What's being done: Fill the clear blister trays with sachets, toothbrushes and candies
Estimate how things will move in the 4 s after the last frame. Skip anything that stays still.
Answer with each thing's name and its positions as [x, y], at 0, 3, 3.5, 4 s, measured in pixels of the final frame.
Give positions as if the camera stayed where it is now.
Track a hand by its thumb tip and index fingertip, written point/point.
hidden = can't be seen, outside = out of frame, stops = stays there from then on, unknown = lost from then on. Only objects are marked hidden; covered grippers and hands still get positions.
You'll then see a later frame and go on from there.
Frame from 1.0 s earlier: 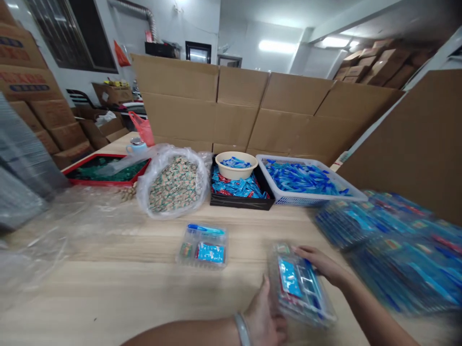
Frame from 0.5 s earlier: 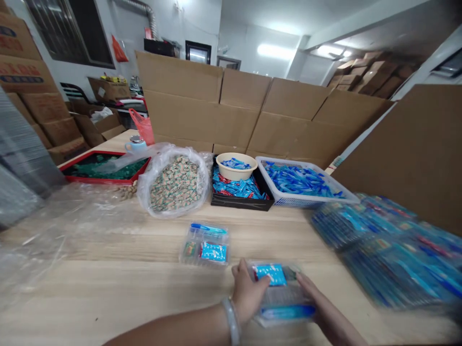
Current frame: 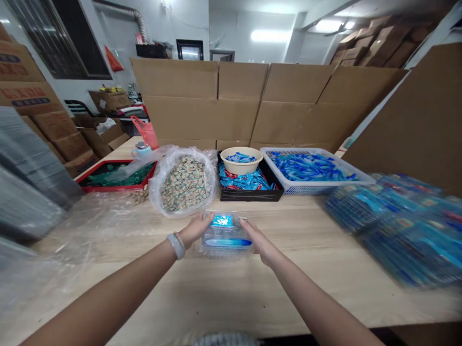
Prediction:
stack of filled blister trays: [227, 232] [321, 198] stops
right hand: [245, 219]/[242, 217] [346, 214]/[335, 218] [292, 213]/[281, 207] [255, 232]/[247, 229]

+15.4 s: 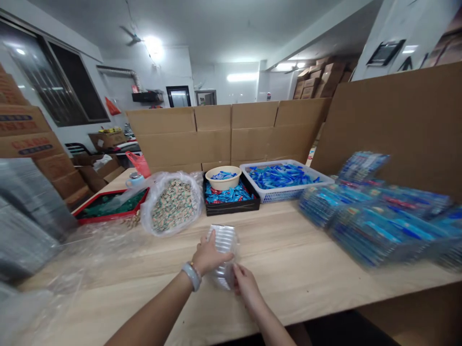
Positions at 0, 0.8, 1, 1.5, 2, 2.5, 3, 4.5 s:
stack of empty clear blister trays: [223, 256] [203, 278] [202, 274] [210, 267] [210, 269] [204, 274] [202, 245] [222, 237]
single empty clear blister tray: hidden hidden hidden hidden hidden [224, 275] [256, 270] hidden
left hand: [233, 255]/[214, 230] [219, 270]/[207, 240] [224, 285]/[214, 245] [224, 281]/[215, 243] [225, 279]/[214, 242] [219, 269]/[210, 241] [247, 258]/[235, 227] [228, 239]/[220, 220]
right hand: [231, 262]/[228, 266] [218, 264]/[222, 271] [216, 267]/[220, 273] [221, 261]/[223, 271] [219, 259]/[222, 265] [232, 261]/[236, 265] [272, 257]/[272, 259] [227, 231]/[228, 232]

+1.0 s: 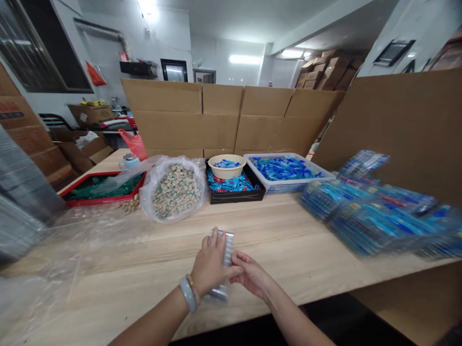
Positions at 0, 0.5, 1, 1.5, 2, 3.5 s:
stack of empty clear blister trays: [220, 264] [227, 257] [227, 259] [220, 264] [217, 234] [234, 227]
single empty clear blister tray: hidden hidden hidden [240, 264] [273, 259] hidden
left hand: [242, 274]/[227, 234] [241, 270]/[227, 232] [242, 268]/[226, 232] [235, 258]/[222, 230] [265, 248]/[250, 217] [240, 229]/[229, 209]
right hand: [234, 257]/[236, 262] [237, 250]/[237, 260] [236, 249]/[237, 255] [248, 251]/[251, 254] [291, 248]/[290, 250] [237, 220]/[238, 222]

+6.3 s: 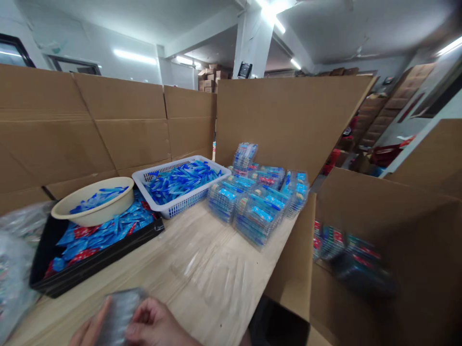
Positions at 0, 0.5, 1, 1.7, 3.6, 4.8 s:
stack of empty clear blister trays: [119, 317] [119, 340] outside outside hidden outside
single empty clear blister tray: [202, 264] [202, 264] [202, 264] [194, 244] hidden hidden
right hand: [122, 336]/[137, 321] [139, 324]/[147, 322] [290, 308]/[292, 314] [283, 309]/[284, 308] [157, 303]/[153, 312] outside/[96, 340]

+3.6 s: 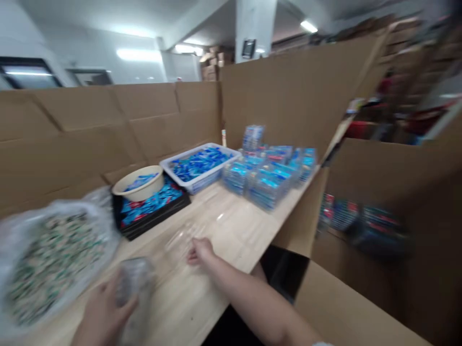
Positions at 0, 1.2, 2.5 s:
stack of empty clear blister trays: hidden [151, 286] [153, 306]
right hand: [192, 240]/[190, 245] [154, 256]/[162, 251] [151, 284]/[160, 285]

